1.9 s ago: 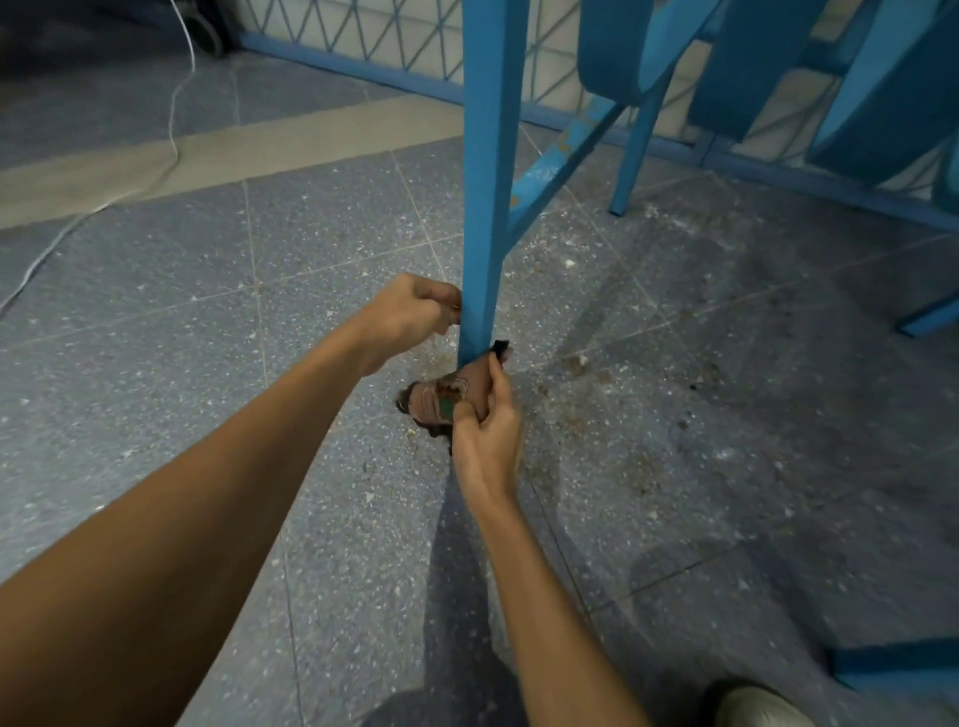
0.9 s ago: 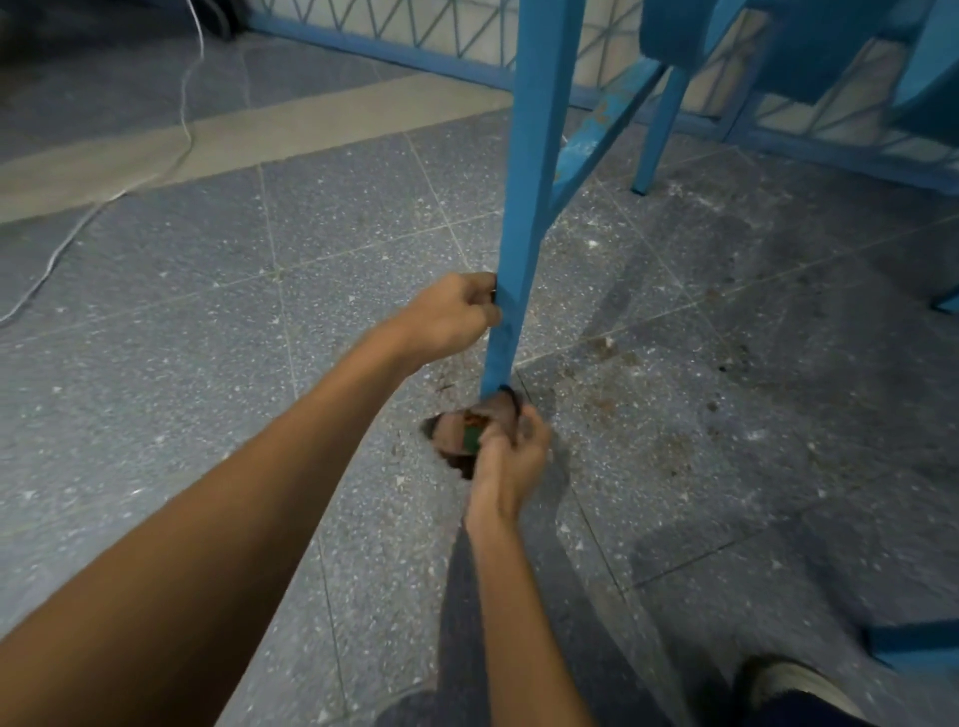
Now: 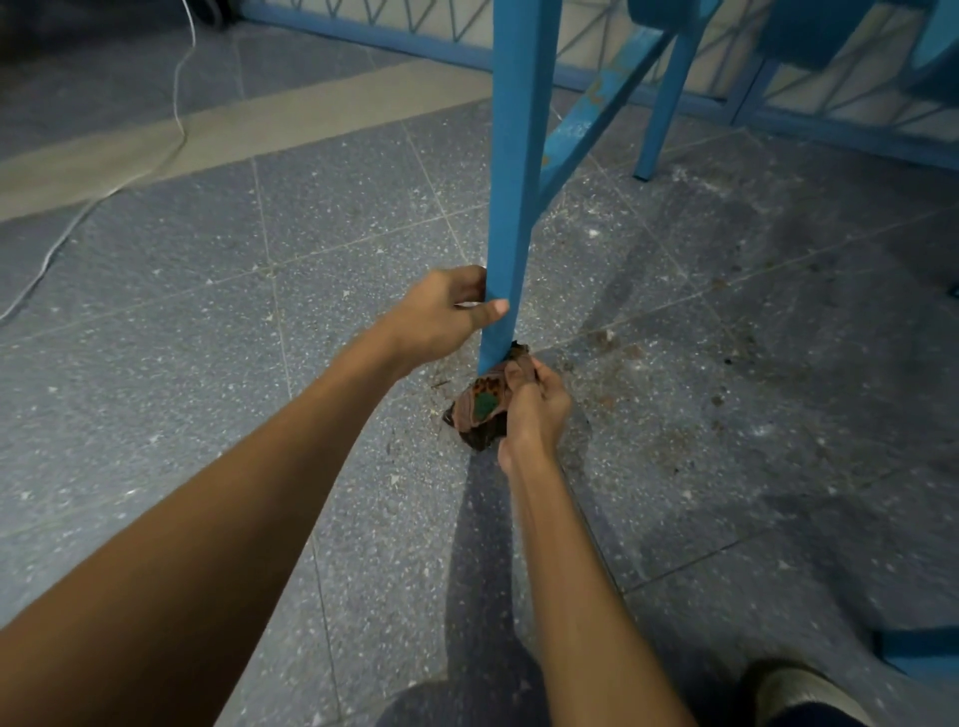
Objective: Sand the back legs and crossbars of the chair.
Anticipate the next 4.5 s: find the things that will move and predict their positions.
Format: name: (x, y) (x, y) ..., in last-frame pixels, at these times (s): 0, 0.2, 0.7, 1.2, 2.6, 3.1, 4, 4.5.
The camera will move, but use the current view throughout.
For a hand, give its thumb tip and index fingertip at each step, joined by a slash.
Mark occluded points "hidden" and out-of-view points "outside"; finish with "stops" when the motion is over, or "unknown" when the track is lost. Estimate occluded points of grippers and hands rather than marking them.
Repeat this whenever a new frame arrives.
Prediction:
worn sandpaper piece: (485, 402) (478, 403) (519, 408) (496, 373) (417, 338) (463, 365) (491, 332) (533, 256)
blue slatted chair: (629, 60) (625, 59) (640, 55) outside stops
left hand: (505, 303)/(511, 285) (507, 310)/(508, 291) (507, 304)/(511, 288) (439, 352)/(467, 323) (399, 355)/(422, 333) (423, 328)/(471, 337) (476, 295)/(488, 303) (476, 152)/(525, 213)
right hand: (512, 368)/(520, 357) (509, 365)/(517, 353) (533, 372)/(541, 359) (518, 355)/(512, 309) (428, 328)/(428, 299) (536, 347)/(526, 336) (580, 270)/(560, 230) outside

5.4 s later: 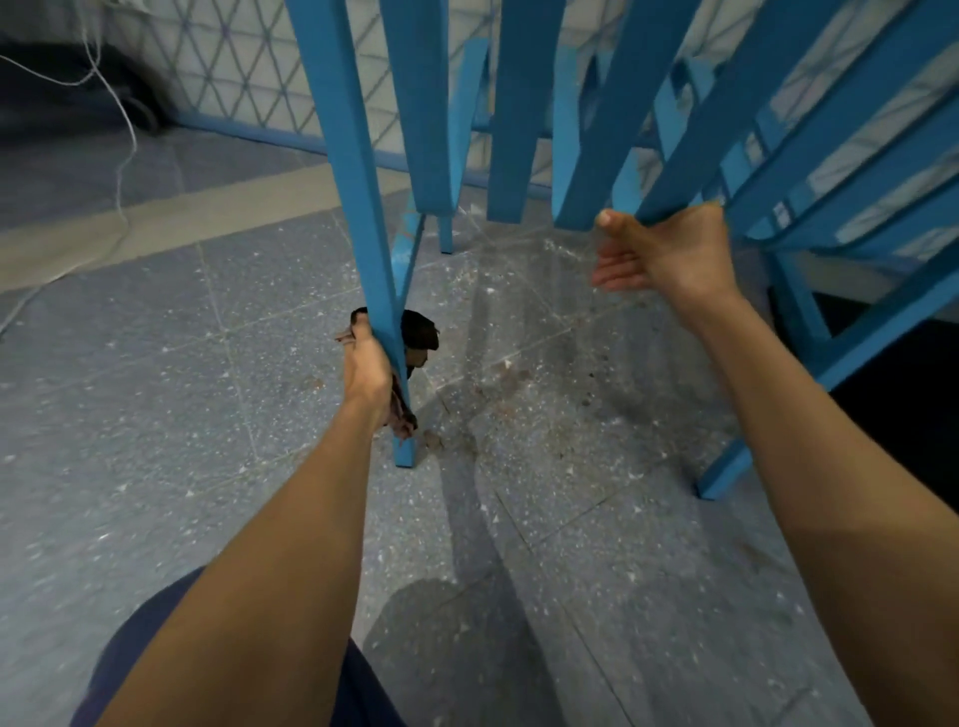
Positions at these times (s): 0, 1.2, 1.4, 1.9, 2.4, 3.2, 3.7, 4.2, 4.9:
worn sandpaper piece: (408, 348) (583, 410) (562, 427) (624, 422) (658, 412) (683, 449) (601, 320) (658, 320) (614, 309)
blue slatted chair: (599, 150) (549, 106) (559, 109) (596, 131) (650, 188) (655, 182) (657, 109) (657, 109) (632, 108)
left hand: (359, 309)/(395, 331) (575, 366)/(590, 372) (562, 381)/(572, 399) (635, 433)/(642, 394) (673, 428)/(674, 379) (659, 439)/(667, 417) (602, 331)/(605, 281) (723, 299)/(706, 288) (707, 314)/(679, 323)
right hand: (594, 214)/(606, 242) (625, 288)/(631, 287) (634, 291)/(632, 289) (673, 302)/(664, 295) (720, 303)/(712, 303) (720, 303)/(717, 304) (742, 311)/(730, 287) (742, 322)/(729, 288) (775, 235)/(760, 234)

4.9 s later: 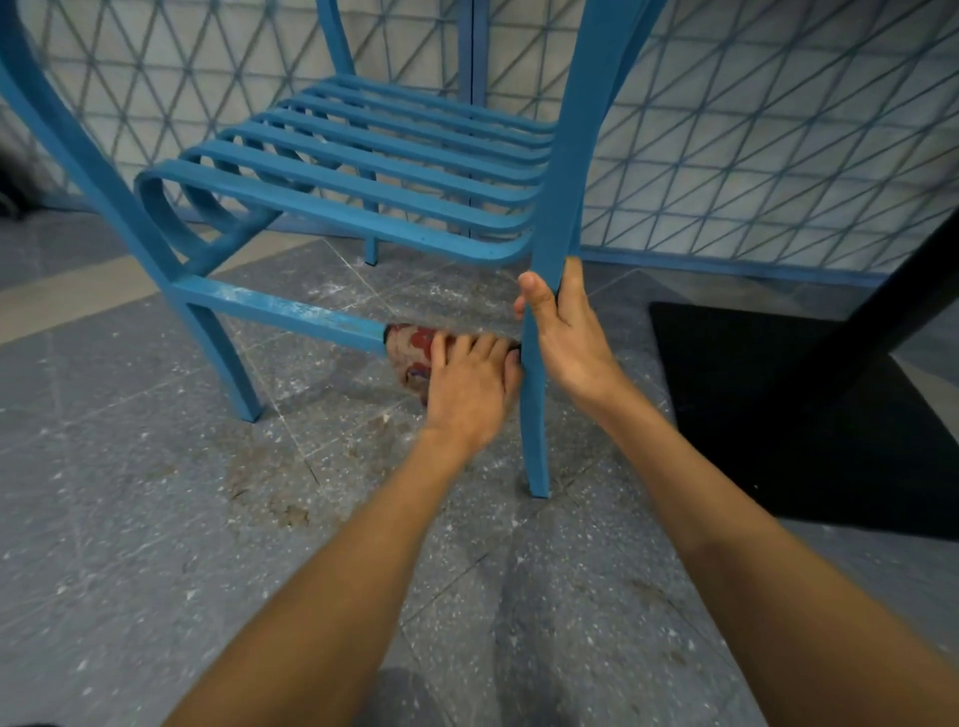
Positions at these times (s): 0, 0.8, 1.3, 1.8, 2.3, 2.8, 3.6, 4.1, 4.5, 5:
worn sandpaper piece: (427, 357) (428, 360) (391, 361) (362, 358) (526, 393) (426, 364) (363, 364) (346, 371) (363, 359) (259, 342)
blue slatted chair: (390, 157) (394, 170) (419, 175) (419, 180) (424, 180) (424, 180) (424, 180) (428, 174) (424, 175) (408, 177)
left hand: (514, 352)/(503, 362) (512, 397)/(514, 348) (488, 385)/(475, 346) (472, 377)/(450, 349) (522, 393)/(533, 360) (268, 328)/(272, 295) (236, 325)/(242, 319) (166, 311)/(159, 275) (172, 298)/(169, 271) (126, 271)/(165, 279)
right hand: (525, 270)/(528, 268) (533, 284)/(536, 286) (600, 286)/(606, 279) (600, 290)/(607, 282) (542, 305)/(568, 336) (360, 376)/(394, 345) (327, 364)/(311, 319) (308, 357)/(296, 316) (361, 379)/(332, 319) (271, 365)/(229, 319)

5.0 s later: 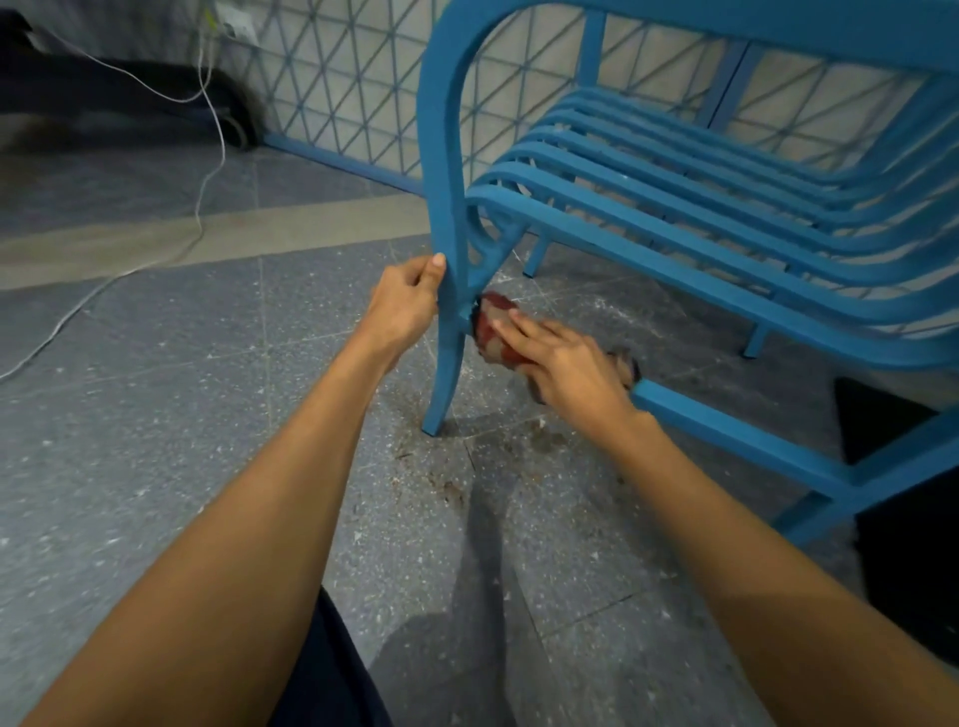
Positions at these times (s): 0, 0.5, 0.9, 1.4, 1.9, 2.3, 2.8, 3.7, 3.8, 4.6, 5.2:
worn sandpaper piece: (517, 342) (515, 340) (578, 378) (497, 355) (604, 390) (591, 381) (690, 425) (537, 360) (515, 351) (515, 352) (502, 346)
blue slatted chair: (697, 210) (694, 207) (692, 210) (690, 214) (692, 213) (698, 214) (713, 212) (713, 212) (713, 212) (679, 206) (672, 200)
left hand: (442, 254)/(459, 265) (442, 250)/(461, 263) (442, 260)/(457, 262) (442, 263)/(459, 267) (440, 262)/(455, 262) (433, 266)/(429, 258) (539, 314)/(535, 312) (499, 310)/(505, 311) (477, 314)/(478, 322) (443, 283)/(452, 262) (439, 264)/(445, 274)
right hand: (520, 366)/(498, 314) (470, 325)/(474, 278) (550, 372)/(558, 325) (474, 317)/(477, 306) (555, 369)/(562, 330) (575, 402)/(553, 334) (595, 419)/(612, 347) (517, 362)/(539, 308) (505, 353)/(512, 294) (515, 369)/(510, 321) (486, 359)/(486, 313)

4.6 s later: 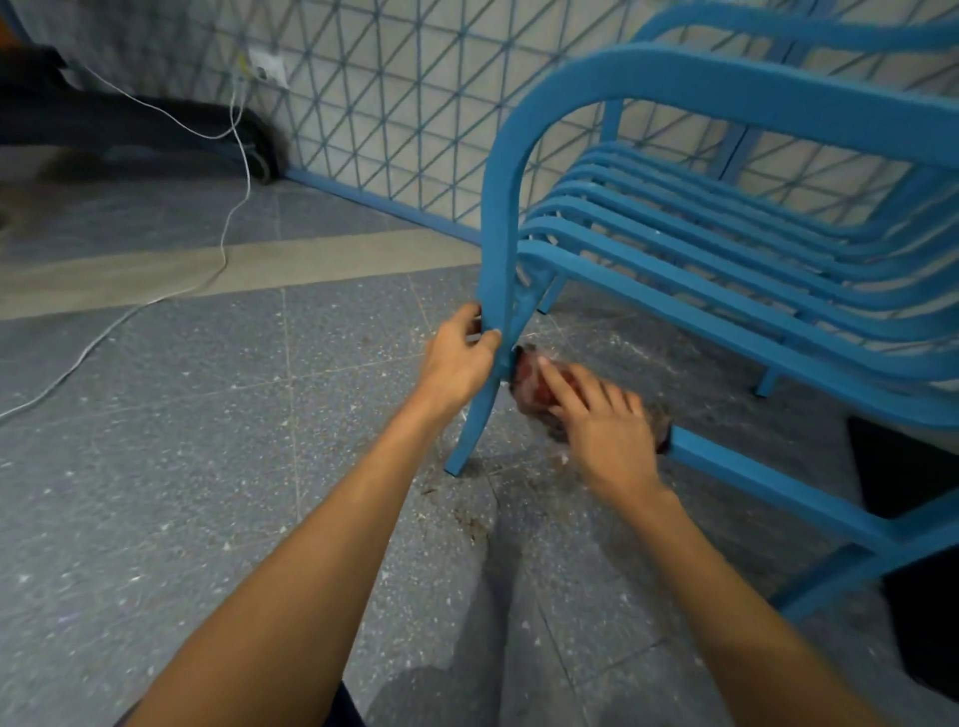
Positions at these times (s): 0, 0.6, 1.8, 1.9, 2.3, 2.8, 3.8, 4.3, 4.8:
worn sandpaper piece: (557, 396) (545, 390) (430, 406) (441, 362) (470, 417) (484, 384) (486, 335) (482, 379) (468, 417)
blue slatted chair: (719, 262) (714, 258) (719, 263) (719, 263) (702, 267) (687, 260) (704, 262) (677, 262) (657, 261)
left hand: (492, 329)/(500, 309) (490, 312)/(492, 320) (429, 387)/(427, 377) (464, 374)/(455, 335) (487, 440)/(485, 403) (507, 424)/(463, 369) (460, 298)/(500, 294) (465, 367)/(464, 361) (457, 405)/(466, 408)
right hand: (557, 413)/(552, 366) (529, 402)/(528, 357) (572, 321)/(558, 323) (540, 360)/(540, 361) (538, 360)/(553, 381) (534, 363)/(550, 379) (538, 359)/(555, 374) stops

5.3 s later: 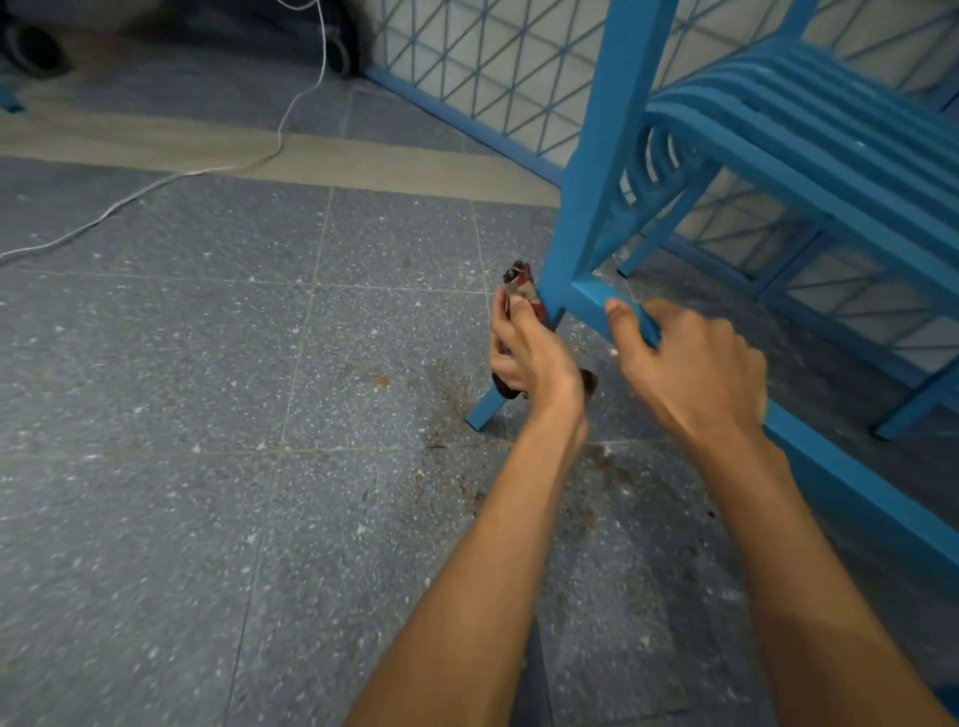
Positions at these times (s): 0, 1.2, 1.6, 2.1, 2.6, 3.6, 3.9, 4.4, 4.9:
worn sandpaper piece: (527, 315) (488, 447) (478, 408) (495, 361) (521, 489) (487, 411) (498, 486) (471, 428) (444, 449)
blue slatted chair: (824, 165) (861, 211) (852, 208) (816, 207) stops
left hand: (512, 302)/(507, 295) (477, 370)/(498, 382) (480, 356)/(512, 392) (489, 331)/(510, 336) (504, 401)/(498, 426) (432, 372)/(467, 355) (433, 403)/(444, 404) (463, 354)/(505, 325) (417, 393)/(438, 377)
right hand: (621, 293)/(637, 329) (606, 326)/(630, 343) (604, 324)/(630, 343) (623, 379)/(602, 358) (535, 487)/(562, 448) (486, 400)/(543, 361) (498, 480)/(532, 408) (494, 463)/(458, 440) (472, 454)/(437, 412)

